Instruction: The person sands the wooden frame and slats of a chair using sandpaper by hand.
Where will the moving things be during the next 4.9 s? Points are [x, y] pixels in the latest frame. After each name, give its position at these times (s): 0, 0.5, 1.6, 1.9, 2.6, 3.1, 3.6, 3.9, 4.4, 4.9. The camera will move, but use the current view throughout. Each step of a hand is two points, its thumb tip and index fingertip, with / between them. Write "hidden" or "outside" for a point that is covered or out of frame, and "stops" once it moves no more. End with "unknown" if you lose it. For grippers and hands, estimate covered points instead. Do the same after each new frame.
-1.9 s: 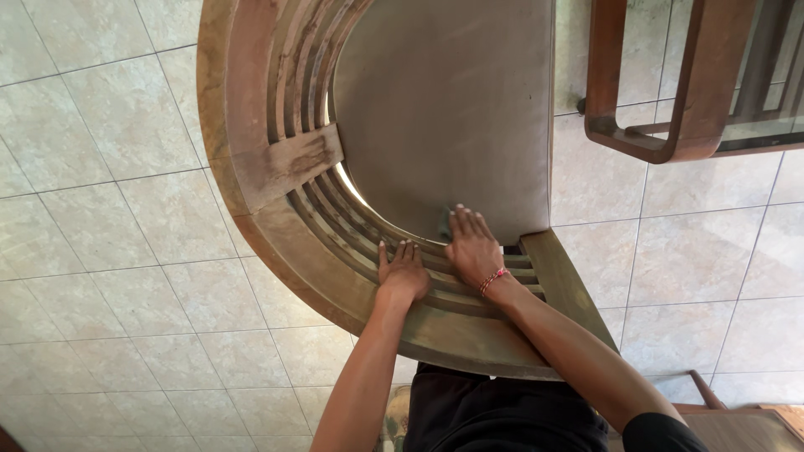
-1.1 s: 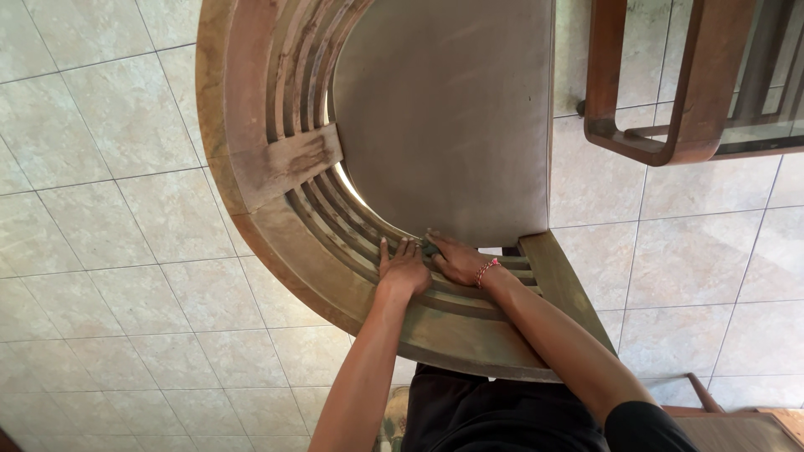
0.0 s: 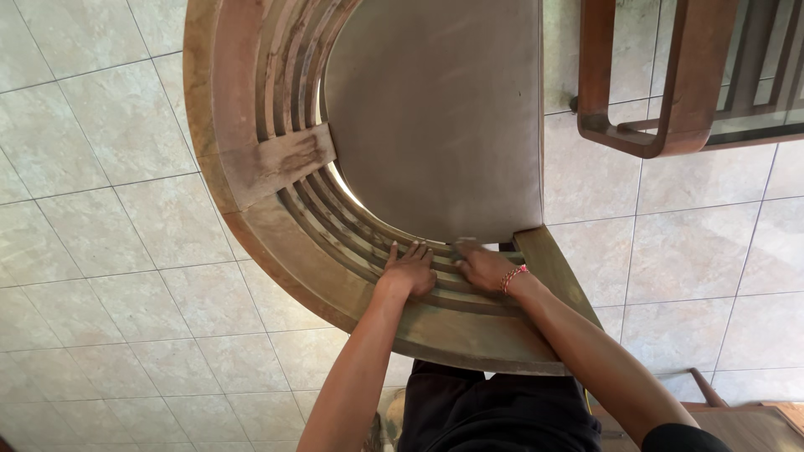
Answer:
dark green sanding pad: [460, 250] [467, 244] [431, 255] [427, 270] [424, 286] [428, 275] [431, 261] [435, 240] [416, 255] [420, 243]
left hand: [431, 271]/[429, 247] [432, 270]/[430, 247] [401, 280]/[396, 253] [402, 277]/[397, 251] [398, 281]/[396, 251] [398, 274]/[395, 247] [395, 271]/[385, 247] [401, 274]/[388, 249] [389, 267]/[385, 246] [398, 274]/[388, 250]
right hand: [458, 262]/[455, 244] [457, 253]/[470, 236] [426, 267]/[425, 241] [431, 287]/[413, 259] [427, 299]/[414, 273] [434, 293]/[421, 260] [431, 269]/[427, 239] [430, 243]/[430, 218] [420, 269]/[417, 241] [421, 254]/[420, 229]

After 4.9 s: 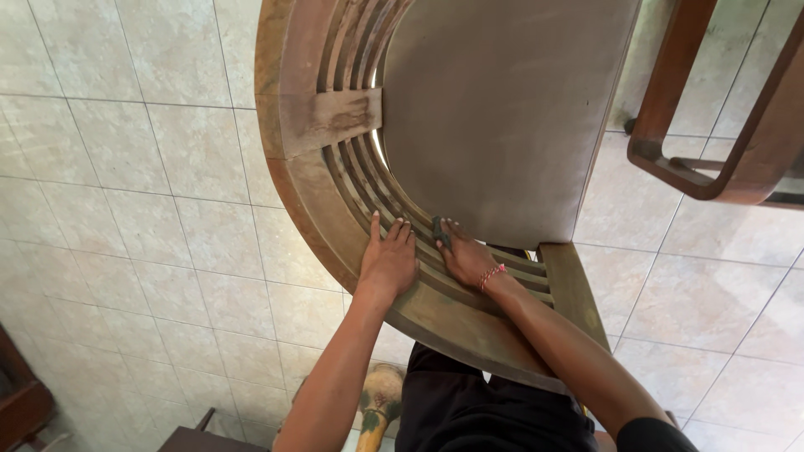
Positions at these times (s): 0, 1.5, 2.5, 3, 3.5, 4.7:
dark green sanding pad: [441, 232] [433, 231] [431, 237] [432, 229] [431, 244] [429, 248]
right hand: [440, 243]/[445, 218] [428, 242]/[432, 218] [428, 247]/[428, 218] [430, 242]/[435, 215] [432, 252]/[427, 224] [428, 262]/[431, 228]

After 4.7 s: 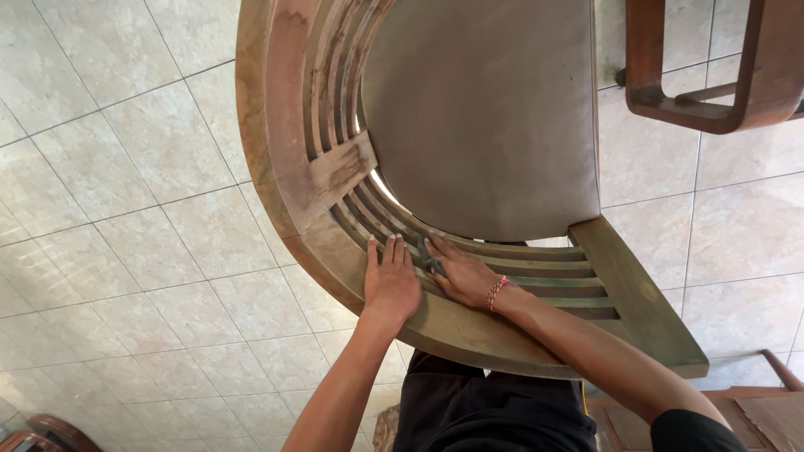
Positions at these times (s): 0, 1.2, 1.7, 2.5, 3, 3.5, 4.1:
dark green sanding pad: [431, 260] [429, 249] [437, 224] [421, 228] [435, 216] [414, 227] [451, 244]
left hand: [414, 273]/[403, 245] [412, 258]/[401, 227] [412, 257]/[402, 227] [402, 255]/[391, 228] [406, 257]/[392, 227] [407, 257]/[395, 229] [429, 264]/[419, 236]
right hand: [434, 274]/[427, 240] [431, 259]/[419, 234] [438, 235]/[434, 213] [418, 240]/[414, 211] [433, 231]/[432, 197] [407, 236]/[416, 214] [439, 249]/[463, 226]

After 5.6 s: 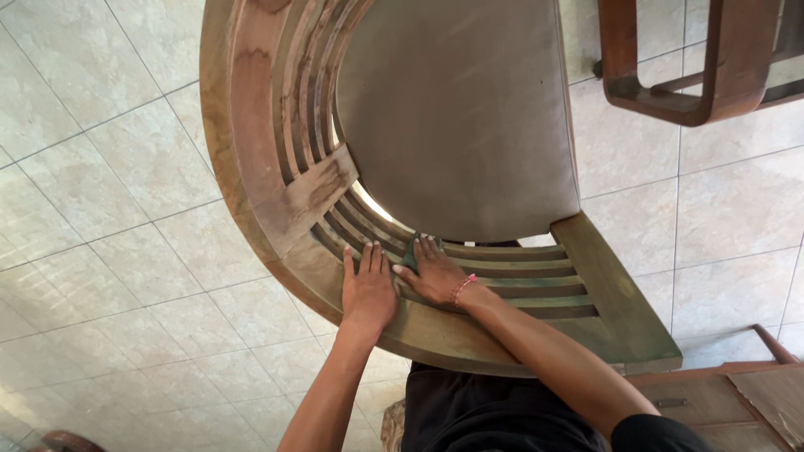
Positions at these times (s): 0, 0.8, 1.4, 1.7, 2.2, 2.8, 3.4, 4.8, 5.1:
dark green sanding pad: [415, 252] [417, 269] [424, 274] [433, 272] [448, 271] [435, 313] [442, 278] [468, 287] [451, 290]
left hand: [396, 280]/[382, 249] [393, 278]/[383, 250] [395, 278]/[384, 250] [395, 277]/[384, 249] [397, 279]/[386, 251] [398, 278]/[387, 250] [396, 276]/[386, 249] [419, 295]/[417, 269] [421, 300]/[415, 269]
right hand: [395, 268]/[419, 238] [404, 287]/[420, 255] [412, 298]/[425, 261] [420, 296]/[433, 264] [444, 291]/[449, 254] [438, 316]/[414, 296] [440, 300]/[444, 261] [464, 304]/[475, 273] [448, 312]/[454, 280]

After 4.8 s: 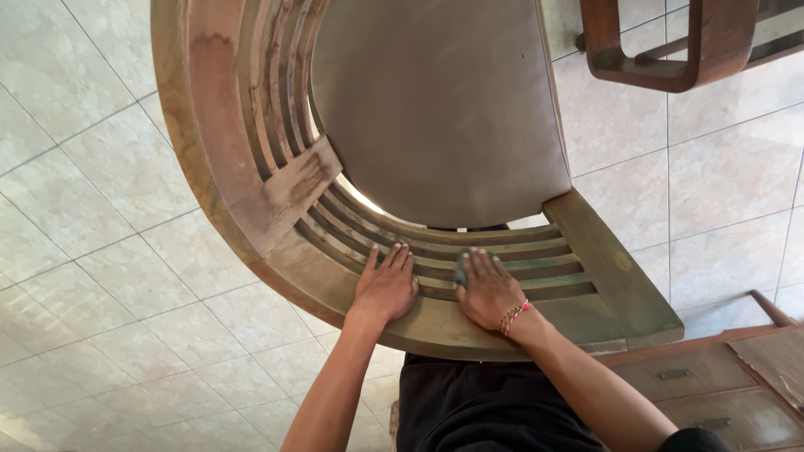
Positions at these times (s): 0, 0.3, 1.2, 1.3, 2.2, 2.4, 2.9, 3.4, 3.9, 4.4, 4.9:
dark green sanding pad: [462, 267] [445, 271] [408, 268] [409, 261] [398, 266] [415, 260] [425, 247] [409, 247] [430, 248] [415, 232] [439, 220]
left hand: [413, 279]/[409, 253] [415, 284]/[407, 254] [385, 260]/[374, 234] [385, 260]/[375, 233] [383, 266]/[380, 240] [384, 267]/[383, 239] [390, 265]/[390, 238] [400, 263]/[392, 237] [394, 262]/[385, 232] [395, 251]/[389, 222] [400, 246]/[396, 219]
right hand: [459, 285]/[468, 253] [443, 294]/[447, 261] [409, 284]/[409, 253] [409, 281]/[410, 250] [398, 289]/[397, 255] [410, 279]/[420, 248] [421, 262]/[432, 236] [412, 267]/[410, 237] [430, 266]/[436, 237] [421, 238]/[431, 213] [433, 236]/[445, 214]

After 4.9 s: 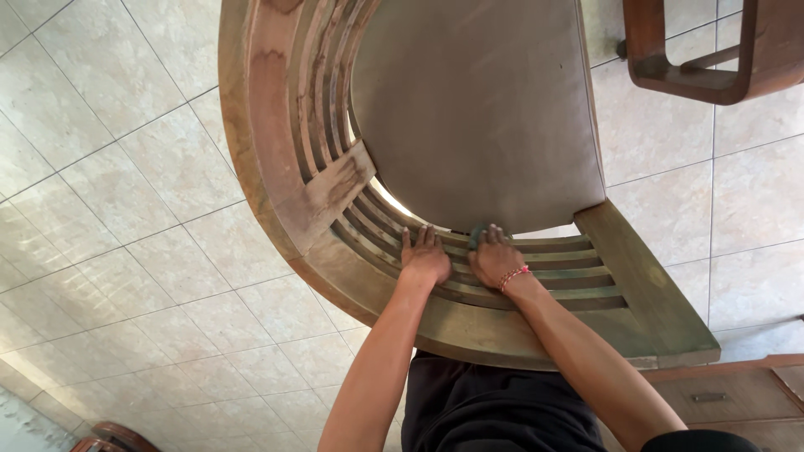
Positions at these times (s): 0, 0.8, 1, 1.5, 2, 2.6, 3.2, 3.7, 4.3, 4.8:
dark green sanding pad: [479, 236] [476, 243] [456, 246] [463, 247] [473, 241] [480, 253] [451, 263] [446, 271] [461, 280] [464, 287]
left hand: [439, 260]/[435, 233] [437, 253]/[432, 227] [443, 251]/[433, 227] [433, 246]/[432, 221] [433, 248]/[428, 222] [441, 263]/[433, 233] [429, 273]/[426, 246] [431, 288]/[426, 256] [433, 323]/[423, 260] [428, 307]/[423, 265]
right hand: [472, 252]/[484, 230] [474, 257]/[482, 232] [456, 264]/[453, 236] [460, 262]/[469, 236] [462, 254]/[478, 233] [467, 271]/[479, 247] [450, 285]/[454, 262] [442, 296]/[446, 268] [453, 305]/[460, 278] [453, 311]/[464, 286]

